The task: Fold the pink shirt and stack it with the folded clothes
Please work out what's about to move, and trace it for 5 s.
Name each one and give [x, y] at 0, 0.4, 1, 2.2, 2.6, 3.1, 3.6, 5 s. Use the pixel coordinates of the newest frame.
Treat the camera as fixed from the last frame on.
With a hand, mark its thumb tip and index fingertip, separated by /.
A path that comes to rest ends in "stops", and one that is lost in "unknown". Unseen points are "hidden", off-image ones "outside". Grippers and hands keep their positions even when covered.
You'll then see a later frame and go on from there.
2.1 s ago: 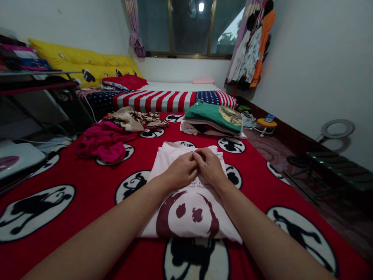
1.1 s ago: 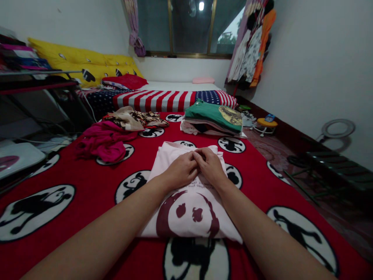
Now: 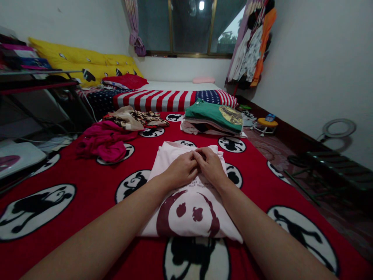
left hand: [198, 168]/[204, 166] [198, 168]/[204, 167] [198, 168]/[203, 167] [198, 168]/[204, 166] [198, 168]/[205, 166] [198, 168]/[202, 167] [198, 168]/[203, 167] [185, 158]/[187, 147]
right hand: [195, 152]/[193, 153] [195, 152]/[193, 153] [195, 152]/[193, 153] [195, 152]/[193, 154] [195, 152]/[193, 154] [195, 152]/[193, 153] [195, 152]/[193, 153] [212, 152]/[211, 147]

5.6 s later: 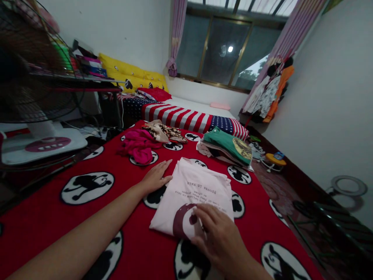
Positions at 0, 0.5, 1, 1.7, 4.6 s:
light pink printed T-shirt: [197, 197] [203, 177] [208, 189] [212, 200] [221, 140]
left hand: [171, 177]/[171, 162] [167, 169]/[167, 155] [166, 169]/[166, 155] [174, 176]/[176, 173] [178, 167]/[179, 158]
right hand: [200, 227]/[195, 207] [208, 162]/[203, 159] unknown

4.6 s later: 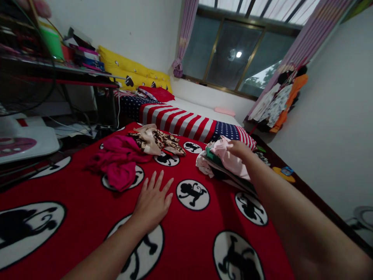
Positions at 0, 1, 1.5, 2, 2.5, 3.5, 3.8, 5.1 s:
light pink printed T-shirt: [228, 157] [245, 166] stops
magenta shirt: [118, 159] [118, 159] [118, 159] [126, 160] [181, 197] [171, 215] [181, 210] [211, 203]
left hand: [169, 194]/[172, 179] [179, 194]/[175, 178] [141, 164]/[141, 151] [126, 160]/[122, 152] [184, 189]/[187, 184] unknown
right hand: [225, 144]/[229, 142] [197, 198]/[203, 186] [192, 205]/[190, 202] [193, 205]/[189, 203] [234, 206]/[217, 199] [260, 207]/[252, 199] [264, 206]/[270, 191] [318, 228]/[324, 217]

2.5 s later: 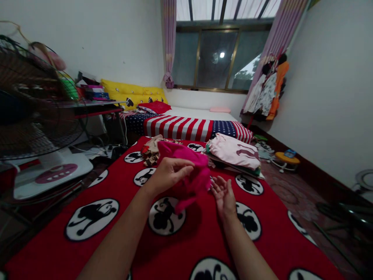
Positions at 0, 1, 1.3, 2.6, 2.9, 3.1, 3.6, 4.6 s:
magenta shirt: [189, 171] [188, 193] [193, 187] [208, 170] [205, 195] [188, 225] [182, 230] [191, 213]
right hand: [228, 179]/[218, 178] [246, 175]/[243, 173] [245, 172]/[252, 163] [271, 173]/[275, 167] unknown

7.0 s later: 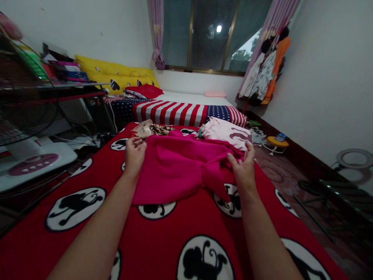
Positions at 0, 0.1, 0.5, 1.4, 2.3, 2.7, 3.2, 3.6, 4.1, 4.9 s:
magenta shirt: [184, 166] [184, 166] [190, 163] [188, 208] [190, 196] [179, 210] [180, 208] [184, 209] [184, 211] [180, 204]
left hand: [147, 144]/[143, 139] [146, 144]/[142, 139] [173, 199]/[181, 179] [149, 178]/[153, 162] [162, 180]/[165, 178] [165, 167]/[162, 152] [131, 147]/[132, 140] [175, 163]/[175, 156] [179, 170]/[181, 169] [180, 161]/[178, 161]
right hand: [228, 154]/[241, 143] [222, 156]/[228, 144] [211, 189]/[208, 176] [250, 166]/[234, 161] [152, 245]/[149, 242] [182, 181]/[180, 180] [234, 167]/[248, 163] [247, 164]/[255, 162] [209, 170]/[207, 169] [213, 169]/[211, 166]

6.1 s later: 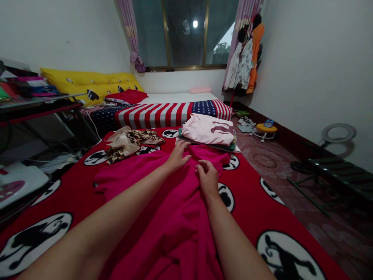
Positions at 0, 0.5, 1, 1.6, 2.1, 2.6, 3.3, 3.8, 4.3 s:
magenta shirt: [169, 210] [161, 223] [160, 232] [154, 235] [158, 264] [159, 272] [182, 221] [182, 219] [182, 218]
left hand: [190, 156]/[191, 143] [146, 191]/[147, 176] [129, 207]/[135, 195] outside unknown
right hand: [199, 165]/[198, 162] [197, 166]/[198, 163] [198, 191]/[196, 182] [214, 266]/[207, 273] outside [265, 272]/[250, 251] [219, 161]/[221, 155] [236, 163]/[236, 161] [211, 159]/[211, 159]

